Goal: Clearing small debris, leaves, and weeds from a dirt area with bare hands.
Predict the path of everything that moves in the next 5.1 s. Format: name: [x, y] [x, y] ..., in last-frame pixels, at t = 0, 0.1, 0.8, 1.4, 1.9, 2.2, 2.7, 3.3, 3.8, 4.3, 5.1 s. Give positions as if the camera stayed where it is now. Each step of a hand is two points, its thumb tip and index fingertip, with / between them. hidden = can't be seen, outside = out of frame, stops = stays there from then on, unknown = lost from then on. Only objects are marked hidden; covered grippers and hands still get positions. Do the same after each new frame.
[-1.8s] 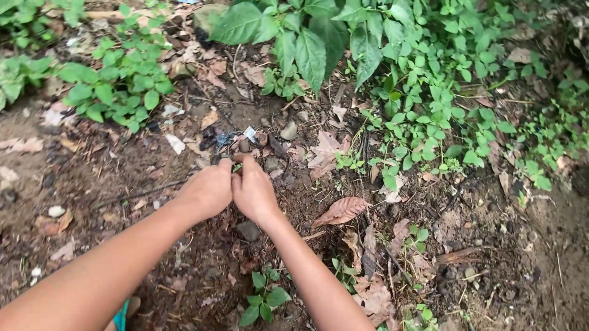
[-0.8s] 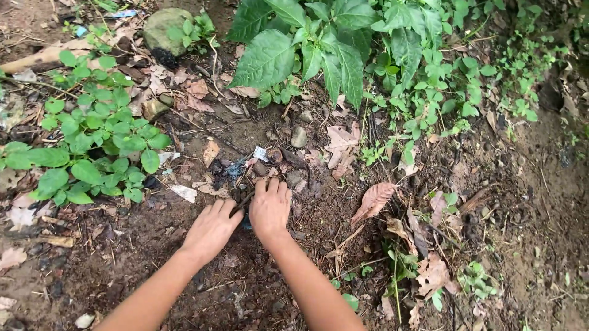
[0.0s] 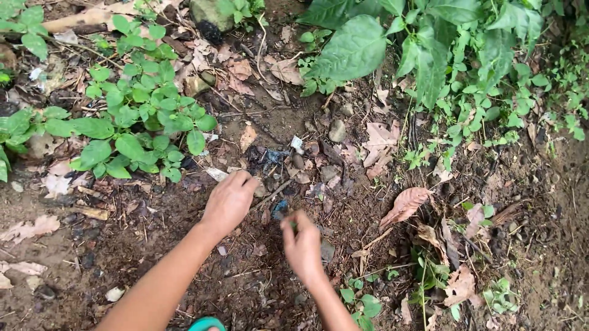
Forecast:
small green sprout: [293, 223] [282, 235] [294, 164] [295, 152] [296, 143] [303, 160] hidden hidden hidden hidden hidden
blue plastic scrap: [279, 210] [279, 210] hidden hidden [305, 151] [307, 157] hidden hidden hidden hidden hidden
crumpled blue-black wrapper: [271, 158] [271, 158] [256, 155] [237, 162] [244, 152] [225, 171] [243, 168] [240, 176] [237, 181] hidden hidden
thin dark twig: [273, 194] [273, 194] [273, 194] [273, 194] [273, 194] [273, 194] [273, 194] [273, 194] [273, 194] [259, 203] hidden
left hand: [248, 192]/[254, 182] [251, 182]/[256, 173] [246, 162]/[251, 152] [235, 175]/[238, 162] [239, 173]/[246, 160] [216, 180]/[223, 169] [232, 179]/[241, 167] [232, 185]/[240, 170] [228, 189]/[238, 175] [228, 187]/[234, 176] [169, 171]/[161, 164]
right hand: [290, 220]/[288, 222] [275, 234]/[273, 235] [296, 169]/[299, 167] [294, 158]/[297, 155] [307, 156]/[310, 141] [310, 157]/[302, 152] [290, 149]/[294, 144] [304, 149]/[317, 150] [308, 152]/[310, 157] [267, 215]/[264, 225] [240, 191]/[257, 181]

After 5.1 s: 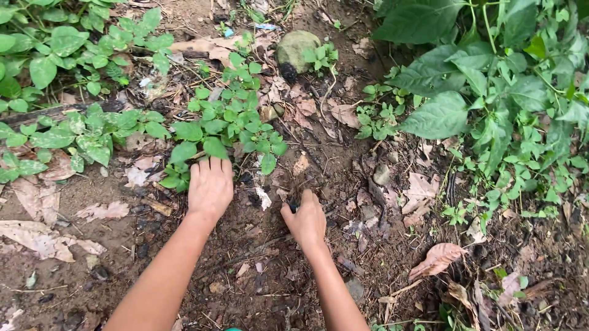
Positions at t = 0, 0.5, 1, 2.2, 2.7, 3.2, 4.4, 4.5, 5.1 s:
leafy green weed clump: [228, 124] [228, 124] [228, 124] [228, 124] [228, 124] [228, 124] [196, 130] stops
blue plastic scrap: hidden hidden hidden [468, 289] [445, 305] [445, 305] hidden hidden hidden
crumpled blue-black wrapper: hidden [244, 190] [240, 217] hidden hidden hidden hidden hidden hidden
white wrapper scrap: hidden hidden hidden [465, 289] [429, 314] [429, 314] hidden hidden hidden
reddish-brown dry leaf: [437, 259] [437, 259] [437, 259] [437, 259] [451, 231] [423, 246] stops
left hand: [228, 175]/[222, 167] [244, 196]/[238, 200] [235, 221]/[231, 228] [538, 290]/[538, 273] [415, 231]/[413, 219] [305, 211]/[306, 191] [221, 164]/[217, 155] [218, 162]/[217, 154] [204, 158]/[202, 157]
right hand: [286, 206]/[304, 199] [268, 196]/[275, 185] [241, 199]/[243, 209] [531, 297]/[521, 310] [443, 227]/[438, 217] [330, 187]/[324, 178] [239, 159]/[237, 155] [237, 159]/[235, 155] [229, 163]/[222, 163]

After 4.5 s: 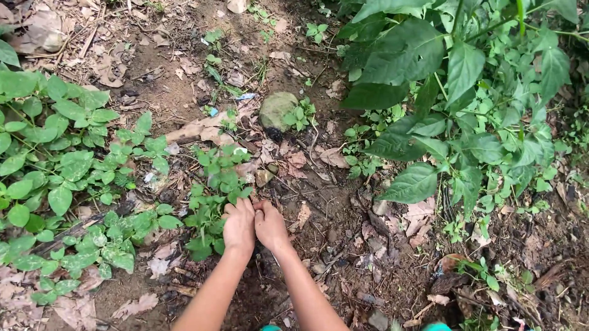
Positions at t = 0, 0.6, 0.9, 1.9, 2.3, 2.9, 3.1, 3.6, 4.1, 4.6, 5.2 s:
leafy green weed clump: [219, 195] [217, 193] [212, 191] [226, 204] [202, 205] [259, 233] [255, 227] [258, 227] [266, 255] [296, 269] [293, 268]
trailing leafy vine: hidden hidden hidden hidden hidden [147, 140] [147, 140] [147, 140] [156, 179] [138, 165] [138, 165]
left hand: [242, 216]/[240, 208] [231, 217]/[229, 216] [236, 217]/[234, 222] [275, 265]/[274, 266] [234, 202]/[229, 181] [245, 211]/[244, 214] [250, 216]/[250, 217] [256, 231]/[255, 228] [283, 262]/[282, 255] [276, 258]/[271, 232] [276, 212]/[278, 224]
right hand: [260, 210]/[257, 207] [253, 216]/[246, 216] [246, 203]/[237, 207] [279, 229]/[276, 243] [276, 208]/[271, 215] [255, 184]/[251, 196] [257, 181]/[252, 192] [263, 192]/[257, 203] [292, 222]/[284, 234] [311, 239]/[312, 259] [298, 203]/[288, 209]

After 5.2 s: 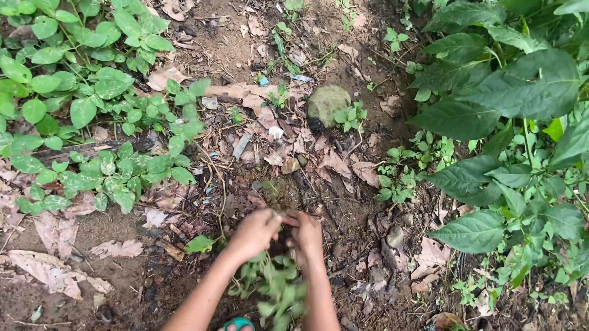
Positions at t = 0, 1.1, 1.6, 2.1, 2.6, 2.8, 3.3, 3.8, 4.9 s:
leafy green weed clump: [274, 276] [221, 228] [243, 205] [241, 224] [242, 209] [234, 220] [318, 189] [307, 180] [362, 238]
trailing leafy vine: [191, 129] [191, 129] [191, 129] [156, 125] [141, 139] [148, 135] [129, 146] [159, 153] [159, 153]
left hand: [280, 216]/[277, 228] [195, 166]/[220, 162] [215, 220]/[212, 195] [224, 224]/[221, 205] [159, 155]/[168, 147] [146, 149]/[161, 158] [141, 171]/[134, 175] [248, 193]/[252, 173] [297, 200]/[303, 190]
right hand: [303, 213]/[290, 215] [216, 188]/[216, 185] [253, 161]/[252, 173] [231, 178]/[225, 181] [204, 201]/[204, 203] [190, 220]/[189, 211] [305, 174]/[306, 183] [268, 173]/[279, 159] [322, 238]/[327, 236]

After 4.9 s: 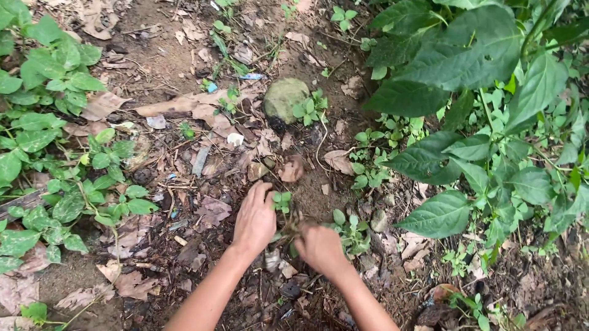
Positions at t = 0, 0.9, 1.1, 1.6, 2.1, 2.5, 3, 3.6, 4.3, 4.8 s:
leafy green weed clump: [341, 232] [318, 226] [318, 226] [264, 239] [215, 228] [227, 292] [227, 292] [227, 292] [227, 292] [201, 270]
small-leaved weed tuft: [370, 171] [379, 174] [381, 181] [295, 232] [274, 227] [271, 254] [271, 254] [271, 254] hidden hidden
left hand: [267, 206]/[271, 195] [269, 206]/[275, 197] [272, 210]/[279, 204] [249, 213]/[257, 209] [183, 199]/[171, 180] [247, 241]/[211, 188] [243, 240]/[235, 200] [244, 234]/[229, 199] [198, 241]/[157, 229] [169, 250]/[131, 239]
right hand: [302, 237]/[307, 235] [349, 171]/[357, 178] [351, 174]/[356, 185] [266, 242]/[269, 238] [225, 221]/[239, 198] [275, 192]/[262, 186] [298, 174]/[292, 161] [277, 183]/[296, 167] [273, 252]/[296, 232] [208, 197]/[213, 179]

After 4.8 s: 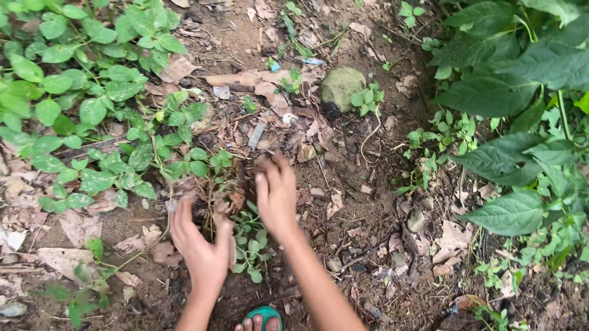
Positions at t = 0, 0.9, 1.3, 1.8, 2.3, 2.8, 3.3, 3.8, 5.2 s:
leafy green weed clump: [247, 241] [205, 186] [222, 171] [261, 163] [265, 156] [254, 166] stops
trailing leafy vine: [175, 156] [164, 155] [181, 148] [184, 144] stops
left hand: [220, 218]/[186, 203] [226, 211]/[178, 198] [249, 198]/[206, 167] [273, 164]/[238, 128] [277, 156]/[237, 123] [271, 162]/[240, 126] [247, 159]/[223, 134] [256, 166]/[232, 141] [232, 159]/[222, 143]
right hand: [259, 175]/[264, 160] [258, 173]/[256, 152] [259, 178]/[246, 165] [304, 137]/[297, 118] [309, 115]/[309, 94] [291, 150]/[303, 157] [303, 90]/[293, 67] [280, 146]/[278, 156] [286, 85]/[278, 77]

